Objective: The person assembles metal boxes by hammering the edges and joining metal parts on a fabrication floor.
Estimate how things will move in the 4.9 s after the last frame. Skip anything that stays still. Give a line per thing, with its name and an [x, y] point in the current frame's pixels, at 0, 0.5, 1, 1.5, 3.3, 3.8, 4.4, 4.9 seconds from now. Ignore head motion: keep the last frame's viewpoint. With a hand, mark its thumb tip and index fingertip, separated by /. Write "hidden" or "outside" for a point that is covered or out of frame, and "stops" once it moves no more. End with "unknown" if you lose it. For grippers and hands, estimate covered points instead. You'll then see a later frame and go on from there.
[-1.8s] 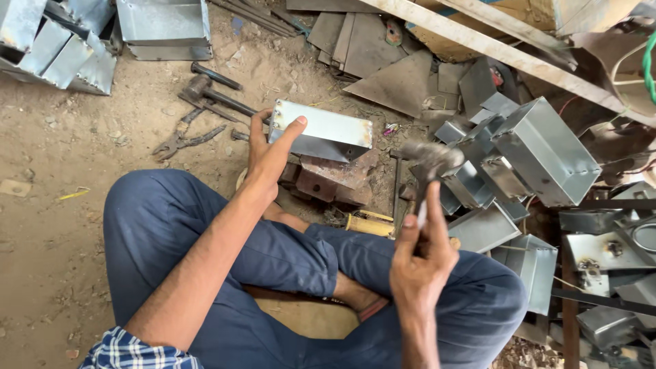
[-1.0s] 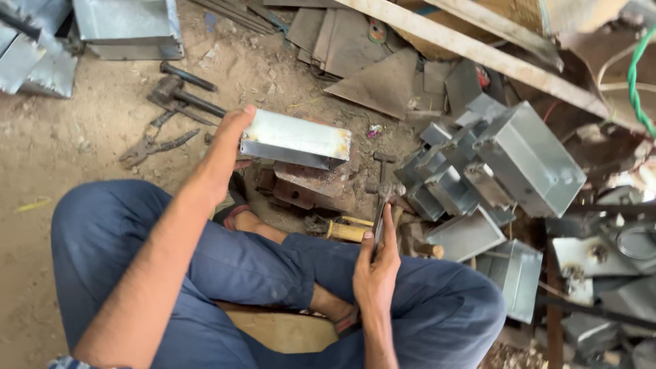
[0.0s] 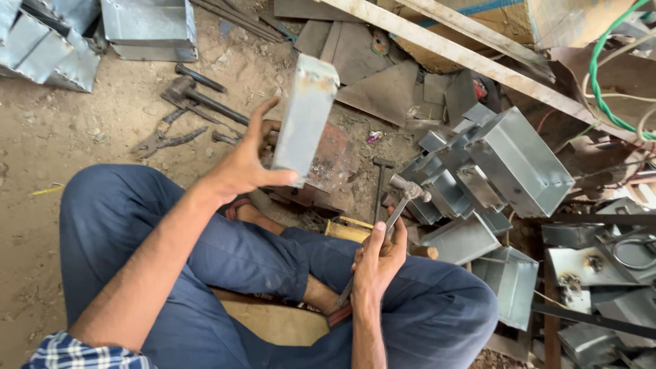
welded sheet-metal box: [304, 120] [303, 132] [326, 142] [323, 142] hidden hidden [332, 144] [320, 151]
ball-peen hammer with metal handle: [391, 223] [416, 194] [432, 142] [394, 144] [357, 178] [385, 207] [378, 217] [387, 221]
left hand: [292, 184]/[277, 105] [315, 183]/[288, 109] [315, 186]/[304, 115] [315, 185]/[303, 115] unknown
right hand: [381, 223]/[390, 209] [403, 217]/[438, 186] [421, 173]/[457, 137] [392, 168]/[414, 116] [347, 191]/[372, 167] [370, 220]/[398, 194] [369, 219]/[390, 197] [378, 223]/[404, 201]

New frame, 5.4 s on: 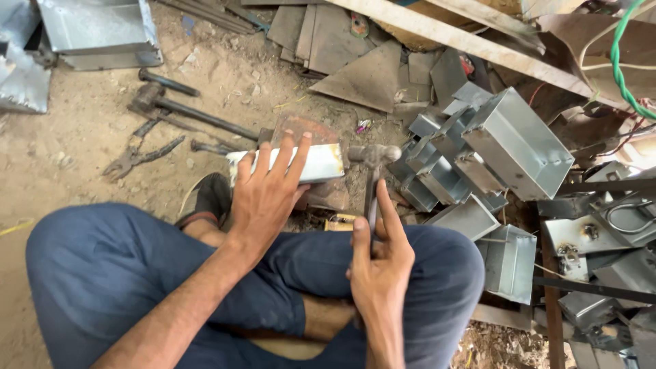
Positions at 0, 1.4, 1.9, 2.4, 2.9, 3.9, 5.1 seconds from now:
welded sheet-metal box: [289, 165] [313, 163] [321, 190] [309, 117] [298, 120] [303, 121] [304, 120]
ball-peen hammer with metal handle: [371, 200] [438, 242] [438, 257] [389, 211] [362, 170] [417, 156] [392, 170]
left hand: [304, 188]/[306, 132] [332, 188]/[330, 129] [331, 213]/[312, 160] [322, 158]/[276, 91] [312, 158]/[270, 99] [313, 160]/[272, 98] [316, 159]/[277, 97]
right hand: [360, 218]/[385, 181] [422, 270]/[460, 221] [435, 279]/[452, 245] [387, 232]/[391, 196] [375, 207]/[372, 166] [402, 193]/[417, 154] [382, 208]/[395, 167]

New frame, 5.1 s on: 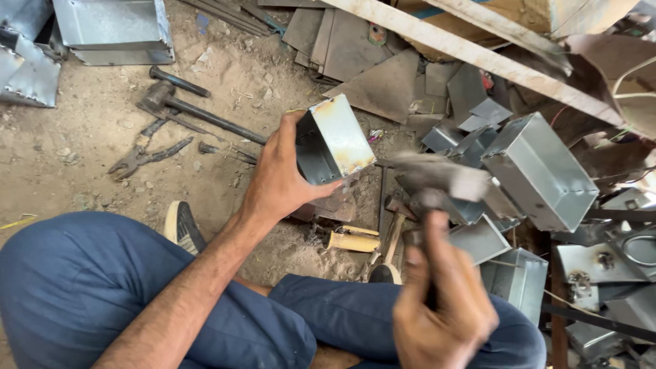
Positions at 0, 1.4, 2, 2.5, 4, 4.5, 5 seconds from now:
welded sheet-metal box: [332, 141] [339, 143] [344, 162] [308, 200] [321, 176] [302, 154] [304, 158]
ball-peen hammer with metal handle: [433, 215] [458, 222] [415, 268] [405, 263] [404, 252] [398, 245] [393, 244]
left hand: [341, 183]/[306, 114] [344, 186]/[311, 113] [348, 195]/[315, 120] [314, 206]/[310, 179] [320, 175]/[325, 172] [309, 163]/[305, 148] [327, 187]/[306, 175]
right hand: [416, 254]/[438, 215] [431, 252]/[464, 218] [421, 279]/[423, 247] [408, 272]/[420, 235] [393, 254]/[418, 224] [388, 253]/[411, 218] [386, 254]/[404, 216]

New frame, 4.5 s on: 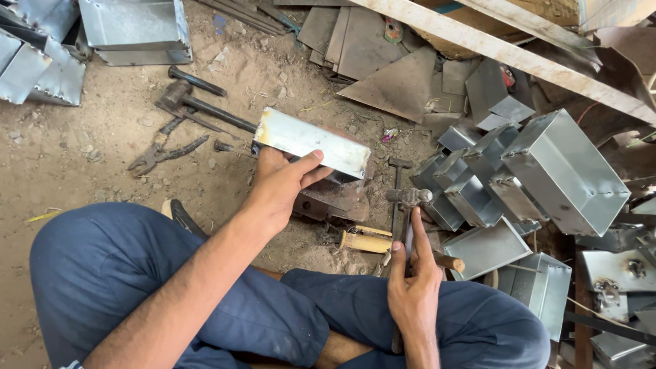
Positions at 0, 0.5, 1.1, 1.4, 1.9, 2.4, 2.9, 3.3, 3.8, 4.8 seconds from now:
welded sheet-metal box: [313, 146] [313, 148] [316, 150] [321, 155] [323, 155] [324, 156] [330, 154] [332, 153] [341, 149] [337, 146]
ball-peen hammer with metal handle: [407, 236] [401, 235] [578, 241] [396, 213] [429, 202] [439, 219] [362, 207] [357, 209] [352, 217] [341, 227]
left hand: [319, 153]/[315, 140] [336, 177]/[316, 165] [291, 133]/[275, 116] [295, 140]/[273, 127] [297, 140]/[275, 130] [301, 150]/[280, 149] [306, 150]/[284, 147] [307, 149]/[280, 147] [316, 148]/[289, 147] [330, 147]/[320, 136]
right hand: [397, 243]/[420, 209] [394, 244]/[413, 207] [468, 242]/[535, 236] [388, 227]/[404, 186] [409, 220]/[451, 188] [416, 235]/[464, 208] [363, 223]/[371, 220] [345, 225]/[351, 222] [352, 218]/[368, 199] [375, 217]/[373, 249]

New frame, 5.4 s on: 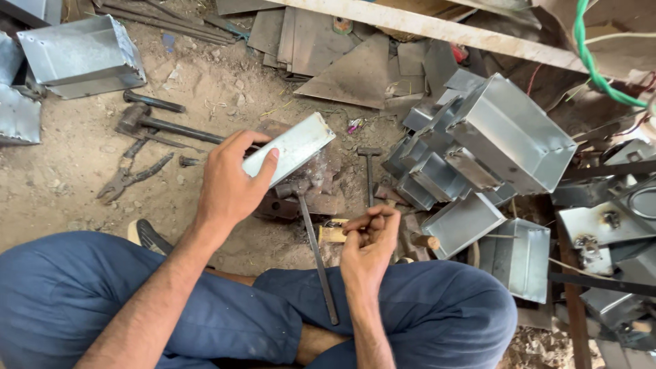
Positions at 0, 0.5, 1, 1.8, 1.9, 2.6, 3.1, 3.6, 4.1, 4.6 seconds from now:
welded sheet-metal box: [289, 150] [285, 152] [285, 152] [285, 152] [285, 152] [285, 152] [285, 152] [308, 148] [305, 146] [315, 134]
ball-peen hammer with metal handle: [310, 234] [310, 234] [310, 234] [310, 234] [310, 234] [310, 234] [310, 234] [332, 226] [353, 212] [392, 180]
left hand: [273, 151]/[267, 143] [142, 106]/[155, 111] [142, 131]/[143, 133] [103, 134]/[113, 133] [108, 113]/[111, 117] outside [413, 353]/[453, 317] [280, 134]/[273, 127] [290, 145]/[294, 121] [293, 140]/[295, 117]
right hand: [356, 233]/[366, 213] [302, 293]/[288, 277] outside outside outside/[249, 361] [360, 159]/[359, 146] [364, 165]/[372, 155] [337, 214]/[341, 213] [349, 222]/[344, 224] [377, 206]/[382, 205]

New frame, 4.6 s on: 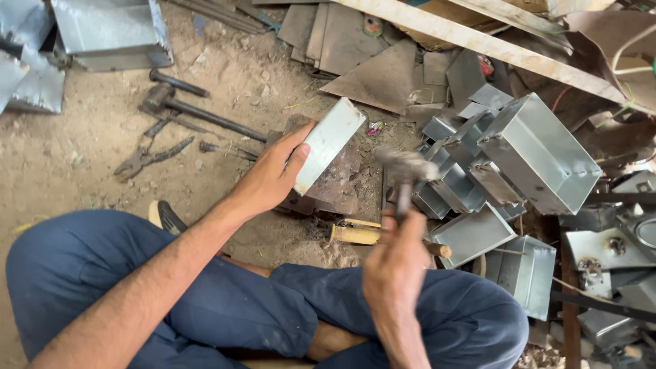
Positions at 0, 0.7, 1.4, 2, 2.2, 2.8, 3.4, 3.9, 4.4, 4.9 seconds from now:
welded sheet-metal box: [326, 145] [323, 144] [358, 162] [319, 145] stops
ball-peen hammer with metal handle: [403, 200] [382, 202] [418, 208] [458, 224] [405, 221] [411, 225] [385, 199] [397, 209] [423, 198] [375, 202]
left hand: [303, 150]/[307, 126] [302, 149]/[305, 125] [354, 205]/[331, 122] [326, 189]/[280, 114] [324, 189]/[282, 114] [327, 189]/[281, 115] [325, 188]/[283, 114] stops
right hand: [386, 225]/[390, 223] [375, 224]/[371, 220] [408, 224]/[412, 205] [434, 251]/[453, 214] [397, 250]/[391, 220] [407, 260]/[428, 221] [395, 242]/[400, 191] [396, 249]/[406, 203] [408, 246]/[425, 199] [388, 242]/[394, 196]

